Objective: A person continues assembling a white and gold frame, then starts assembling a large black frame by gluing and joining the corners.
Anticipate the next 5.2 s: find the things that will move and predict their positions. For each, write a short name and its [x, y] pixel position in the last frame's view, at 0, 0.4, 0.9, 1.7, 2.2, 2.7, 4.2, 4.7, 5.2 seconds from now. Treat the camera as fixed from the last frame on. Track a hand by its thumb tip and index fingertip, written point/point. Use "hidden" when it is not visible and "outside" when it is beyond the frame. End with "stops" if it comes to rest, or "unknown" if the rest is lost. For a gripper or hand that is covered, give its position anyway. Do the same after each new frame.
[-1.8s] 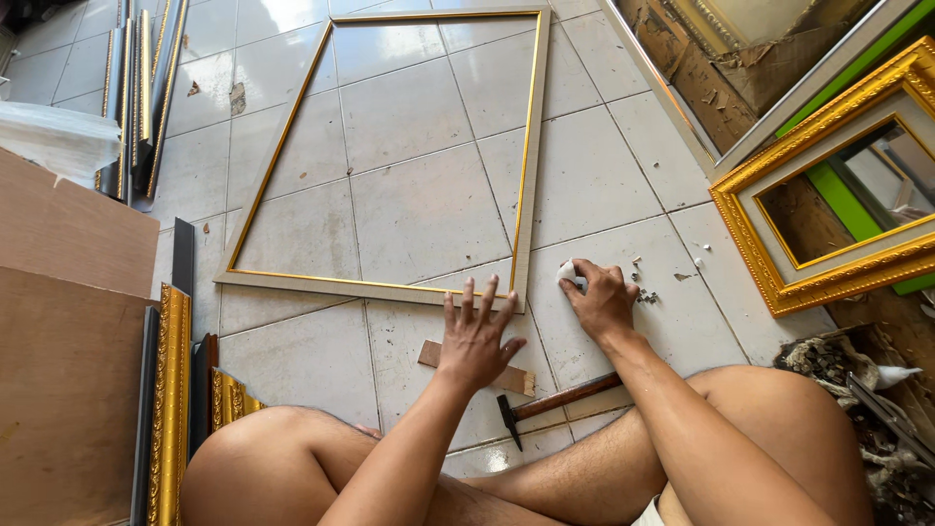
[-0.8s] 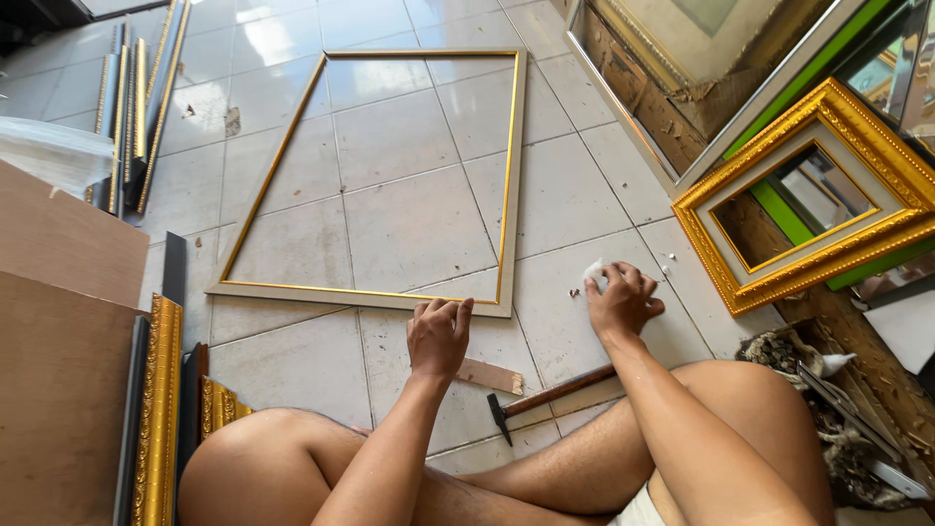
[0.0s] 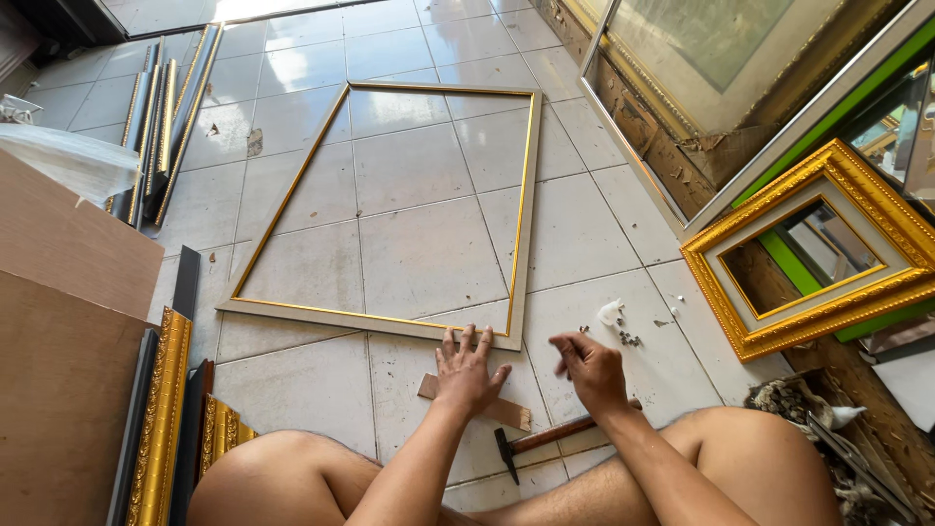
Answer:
large white and gold picture frame with black back: [406, 207] [404, 213] [405, 214] [413, 197] [376, 206] [359, 192] [385, 177] [366, 200] [390, 187]
left hand: [508, 367]/[490, 331] [502, 370]/[492, 331] [513, 364]/[491, 332] [479, 345]/[473, 314] [352, 346]/[357, 302] [336, 315]/[356, 286] [423, 288]/[389, 273] [375, 296]/[330, 289] [365, 273]/[349, 242]
right hand: [556, 336]/[548, 348] [529, 358]/[529, 376] [522, 367]/[525, 378] [524, 363]/[529, 376] [491, 331]/[504, 339] [502, 246]/[512, 218] [485, 276]/[493, 279] [412, 346]/[421, 347] [509, 253]/[510, 244]

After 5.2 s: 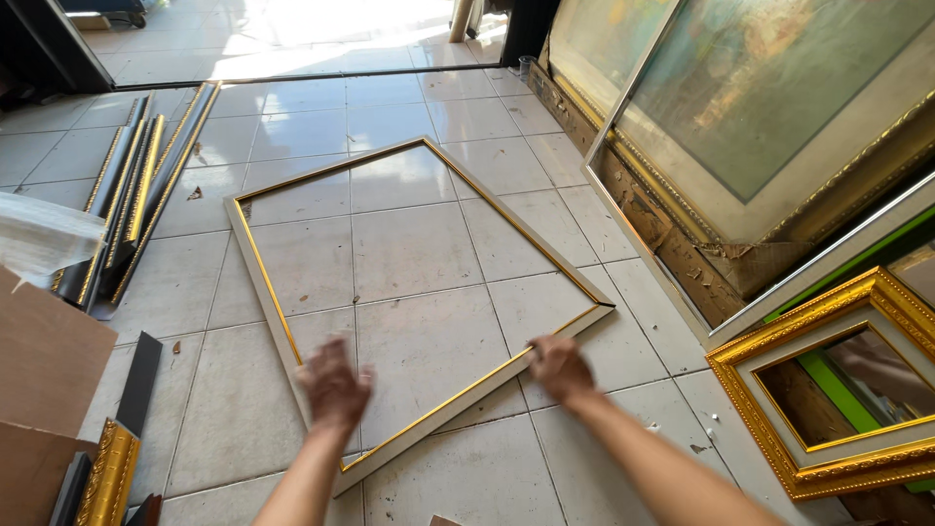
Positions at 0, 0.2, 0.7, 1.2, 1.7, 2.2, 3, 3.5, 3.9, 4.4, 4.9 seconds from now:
large white and gold picture frame with black back: [409, 289] [412, 281] [416, 276] [435, 333] [435, 333] [458, 298] [472, 298] [475, 294] [473, 294] [477, 298] [458, 304]
left hand: [365, 376]/[350, 340] [470, 417]/[466, 378] [433, 406]/[436, 388] [483, 519]/[473, 458] [511, 525]/[503, 471] [522, 467]/[514, 446] [533, 467]/[524, 451] [535, 468]/[526, 447] [531, 472]/[531, 442] [531, 478]/[548, 453] [529, 476]/[546, 457]
right hand: [528, 356]/[527, 344] [569, 316]/[582, 289] [549, 351]/[565, 333] outside/[542, 469] outside/[553, 483] [550, 439]/[563, 461] [542, 433]/[557, 461] [544, 433]/[557, 461] [544, 434]/[557, 460] [570, 472]/[554, 465] [632, 449]/[643, 421]

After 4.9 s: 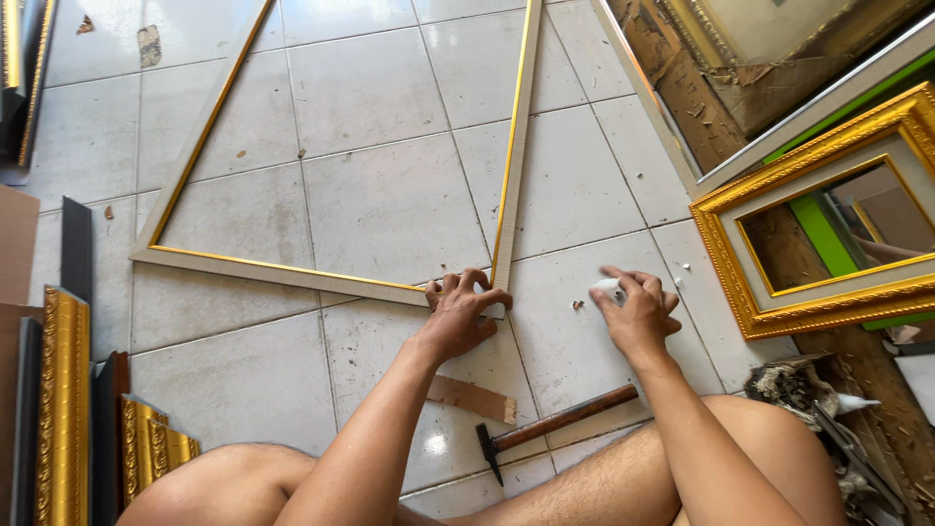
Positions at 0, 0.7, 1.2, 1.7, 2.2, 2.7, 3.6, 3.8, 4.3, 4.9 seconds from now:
small white glue bottle: [609, 288] [524, 329] [525, 328] [526, 328] [525, 327] [525, 328] [521, 317] [532, 309] [525, 321] [522, 316]
right hand: [594, 297]/[610, 271] [515, 334]/[525, 337] [514, 330]/[523, 334] [513, 328]/[524, 335] [511, 327]/[525, 337] [513, 328]/[526, 336] [511, 320]/[512, 323] [517, 316]/[516, 318] stops

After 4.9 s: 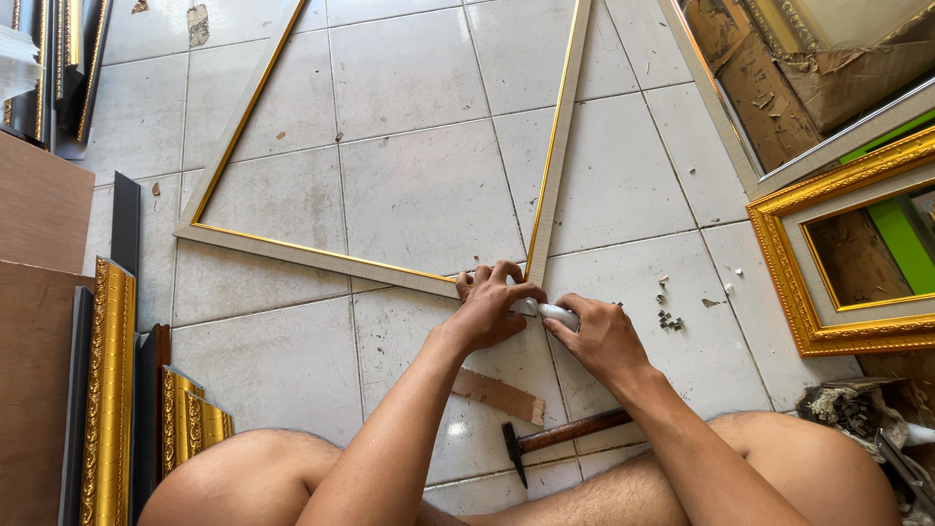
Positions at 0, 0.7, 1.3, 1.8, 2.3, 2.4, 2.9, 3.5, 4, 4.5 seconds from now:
large white and gold picture frame with black back: [408, 117] [408, 116] [408, 116] [408, 115] [409, 113] [407, 113] [409, 113] [416, 116] [381, 26] outside
small white glue bottle: [558, 316] [557, 313] [556, 314] [614, 260] [604, 266] [604, 266] [604, 266] [605, 260] [673, 181] outside
left hand: [518, 323]/[541, 302] [518, 323]/[540, 303] [517, 323]/[542, 301] [517, 323]/[543, 303] [519, 323]/[541, 303] [521, 323]/[540, 302] [516, 322]/[543, 299] [555, 263]/[518, 240] [617, 125]/[567, 110] outside
right hand: [550, 321]/[557, 313] [549, 320]/[554, 314] [550, 320]/[554, 312] [603, 269]/[614, 254] [551, 318]/[547, 304] [533, 333]/[530, 311] [566, 301]/[578, 322] [591, 269]/[601, 259] [656, 183]/[643, 185] outside

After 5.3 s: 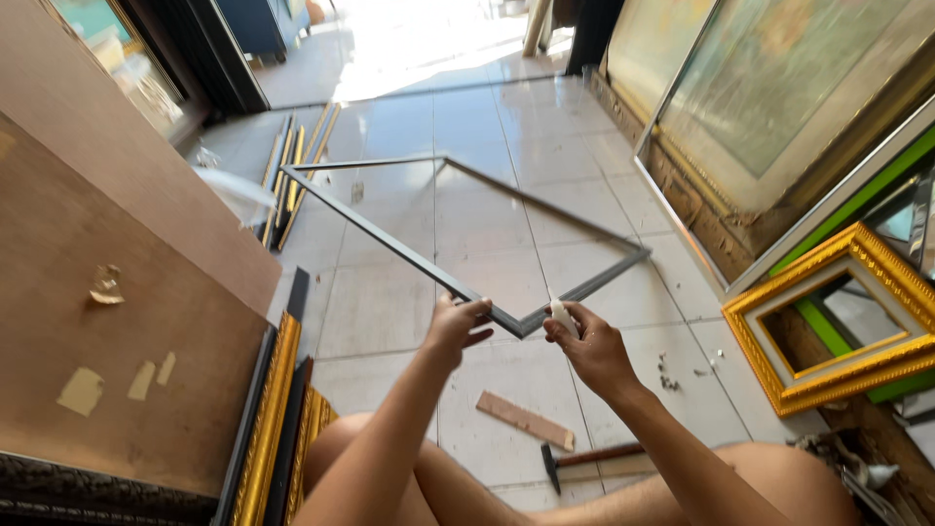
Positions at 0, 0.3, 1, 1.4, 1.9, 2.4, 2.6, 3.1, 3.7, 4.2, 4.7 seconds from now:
large white and gold picture frame with black back: [475, 229] [467, 258] [483, 268] [483, 269] [482, 268] [482, 269] [482, 269] [481, 270] [482, 269] [480, 266] [477, 263]
small white glue bottle: [562, 317] [562, 381] [560, 409] [560, 410] [559, 412] [559, 413] [559, 413] [560, 417] [556, 408] [618, 372] [617, 381]
left hand: [491, 299]/[464, 292] [502, 368]/[484, 363] [508, 378]/[495, 384] stops
right hand: [544, 317]/[547, 311] [553, 384]/[556, 382] [552, 408]/[559, 409] [551, 410]/[558, 410] [551, 414]/[557, 418] [553, 416]/[557, 423] [553, 416]/[558, 423] [555, 420]/[560, 427] [549, 412]/[555, 418] [607, 378]/[614, 368] [609, 392]/[615, 383]

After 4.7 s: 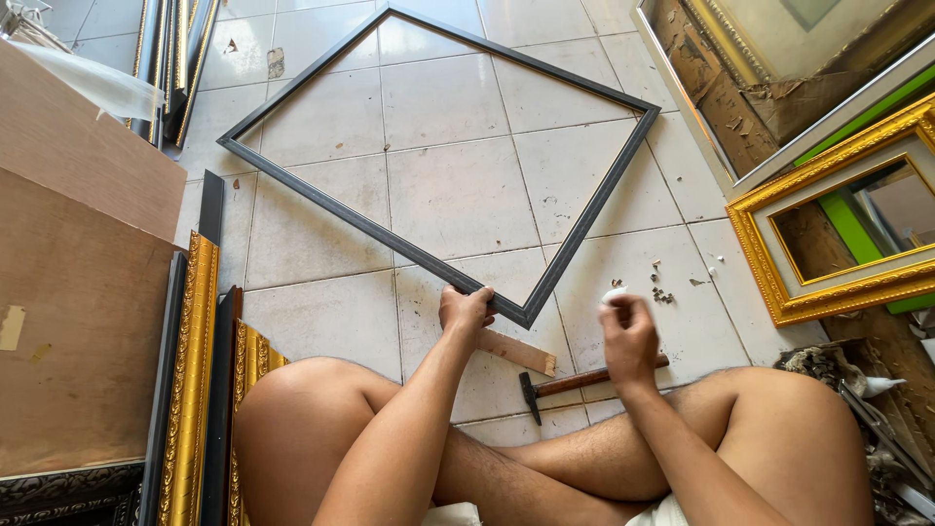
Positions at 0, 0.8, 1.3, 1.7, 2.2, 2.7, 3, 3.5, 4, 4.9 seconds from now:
large white and gold picture frame with black back: [447, 150] [453, 154] [450, 156] [455, 162] [427, 139] [434, 140] [433, 131] [396, 112] [372, 127] [397, 145]
left hand: [490, 290]/[470, 293] [416, 284]/[384, 282] [485, 246]/[490, 269] [466, 262]/[450, 282] [427, 245]/[368, 251] [451, 268]/[404, 260] [437, 255]/[393, 256] [315, 231]/[312, 230] [324, 237]/[360, 225] [461, 241]/[432, 238]
right hand: [605, 310]/[613, 299] [585, 204]/[587, 209] [535, 235]/[537, 236] [542, 247]/[539, 247] [547, 240]/[548, 245] [664, 265]/[655, 274] [572, 265]/[552, 270] [500, 167]/[497, 173] [509, 162]/[511, 164] [469, 261]/[466, 267]

